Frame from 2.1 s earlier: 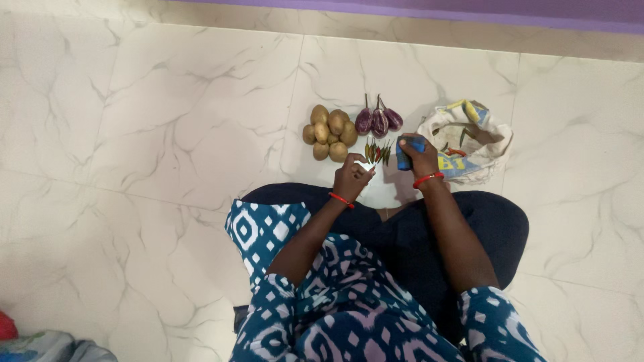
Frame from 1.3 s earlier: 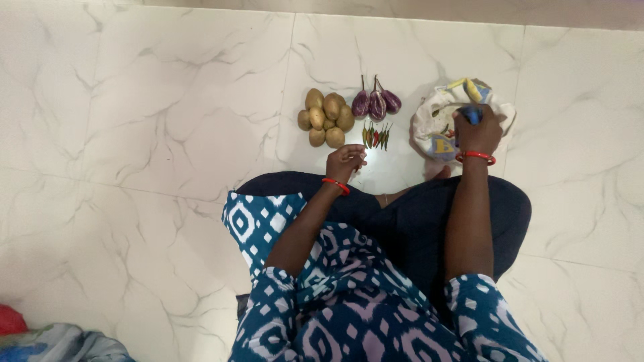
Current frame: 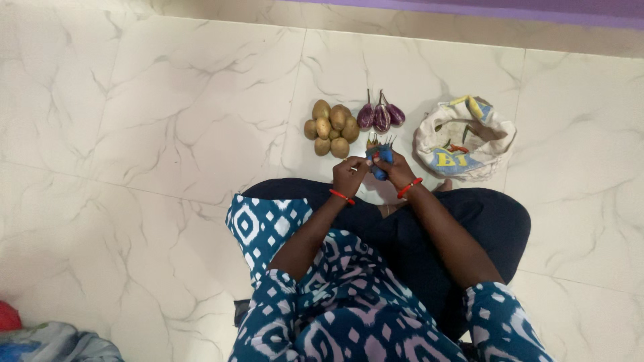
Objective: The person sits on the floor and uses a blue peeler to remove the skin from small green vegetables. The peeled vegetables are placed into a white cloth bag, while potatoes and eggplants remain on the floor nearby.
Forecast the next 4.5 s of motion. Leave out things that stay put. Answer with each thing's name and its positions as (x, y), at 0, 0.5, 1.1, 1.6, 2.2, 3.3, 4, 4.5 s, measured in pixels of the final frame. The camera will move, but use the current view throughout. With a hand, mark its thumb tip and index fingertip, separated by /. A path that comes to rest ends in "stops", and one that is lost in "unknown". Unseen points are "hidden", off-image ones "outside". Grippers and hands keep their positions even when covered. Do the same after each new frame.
blue cloth-like peeler: (381, 161) (379, 162) (378, 163) (390, 164) (381, 152) (394, 157) (375, 167) (381, 166)
dark red chili pepper: (370, 161) (365, 164) (366, 159) (368, 159) (368, 163) (357, 151) (360, 160) (363, 159)
left hand: (369, 163)/(367, 162) (365, 159)/(365, 157) (366, 161)/(366, 157) (360, 157)/(360, 156) (370, 163)/(367, 163) (348, 146)/(346, 149) (356, 151)/(355, 159) (357, 151)/(359, 150)
right hand: (375, 159)/(371, 149) (368, 171)/(370, 161) (372, 160)/(372, 147) (380, 163)/(378, 155) (373, 159)/(374, 147) (386, 153)/(386, 145) (366, 166)/(365, 159) (374, 166)/(372, 158)

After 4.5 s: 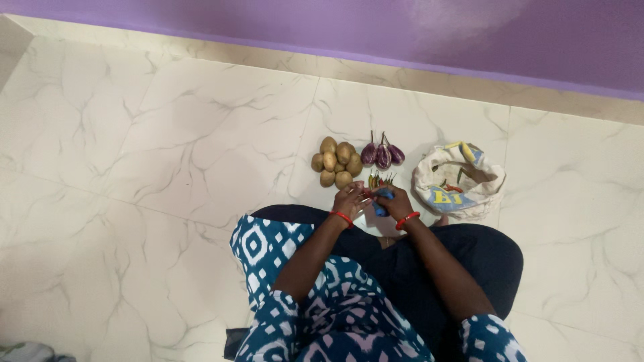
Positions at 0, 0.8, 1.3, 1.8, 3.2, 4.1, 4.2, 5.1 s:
blue cloth-like peeler: (382, 200) (484, 186) (511, 186) (513, 183) (521, 181) (475, 182) (462, 183) hidden
bright red-orange chili pepper: (454, 188) (454, 188) (454, 188) (454, 188) (454, 188) (418, 194) (400, 196) (373, 202)
left hand: (360, 185)/(362, 184) (365, 185)/(366, 183) (365, 186)/(365, 180) (442, 211)/(457, 192) (445, 190)/(448, 182) (405, 196)/(413, 190) (387, 197)/(392, 190) (361, 206)/(359, 201)
right hand: (376, 199)/(374, 192) (473, 178)/(481, 172) (502, 177)/(513, 171) (512, 174)/(520, 167) (519, 171)/(524, 165) (471, 177)/(476, 165) (458, 181)/(461, 169) (420, 215)/(422, 211)

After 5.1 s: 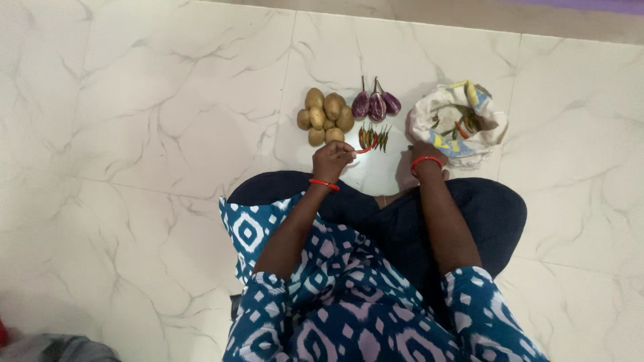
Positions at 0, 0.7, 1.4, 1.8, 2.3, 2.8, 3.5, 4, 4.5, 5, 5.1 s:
blue cloth-like peeler: hidden (374, 156) (376, 154) (373, 154) (385, 141) (371, 153) (378, 153) (367, 152) (380, 149) (382, 139) (379, 139)
bright red-orange chili pepper: (367, 149) (366, 152) (366, 150) (361, 145) (359, 142) (360, 146) (347, 140) (361, 145) (367, 139) (357, 147) (364, 147)
left hand: (355, 154)/(352, 148) (363, 153)/(363, 145) (359, 150)/(360, 145) (355, 144)/(354, 143) (346, 137)/(346, 137) (357, 144)/(353, 143) (336, 131)/(333, 133) (358, 142)/(354, 142) (364, 141)/(365, 137) (350, 139)/(352, 134) (357, 144)/(359, 138)
right hand: (418, 157)/(420, 152) (367, 154)/(362, 142) (367, 144)/(365, 143) (363, 150)/(363, 142) (384, 131)/(381, 124) (361, 149)/(360, 139) (371, 149)/(369, 140) (363, 147)/(359, 138) (371, 136)/(370, 144) (379, 128)/(377, 124) (375, 130)/(374, 123)

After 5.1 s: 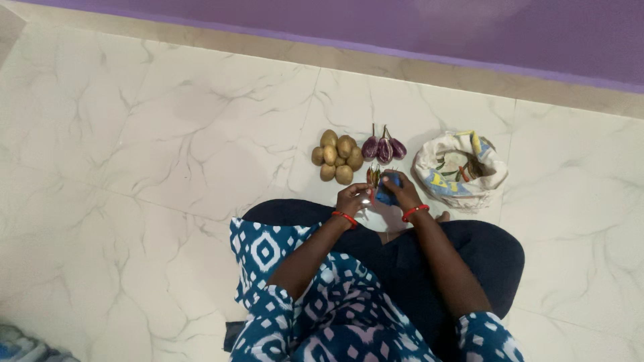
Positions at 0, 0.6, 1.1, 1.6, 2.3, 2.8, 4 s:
left hand: (368, 191)/(370, 186) (363, 184)/(362, 181) (369, 190)/(370, 186) (379, 198)/(379, 195) (375, 195)/(375, 196) (370, 188)/(367, 186) (365, 180)/(367, 181)
right hand: (385, 179)/(384, 174) (373, 189)/(372, 184) (385, 180)/(384, 174) (379, 182)/(383, 186) (378, 188)/(379, 188) (373, 187)/(375, 177) (372, 185)/(371, 196)

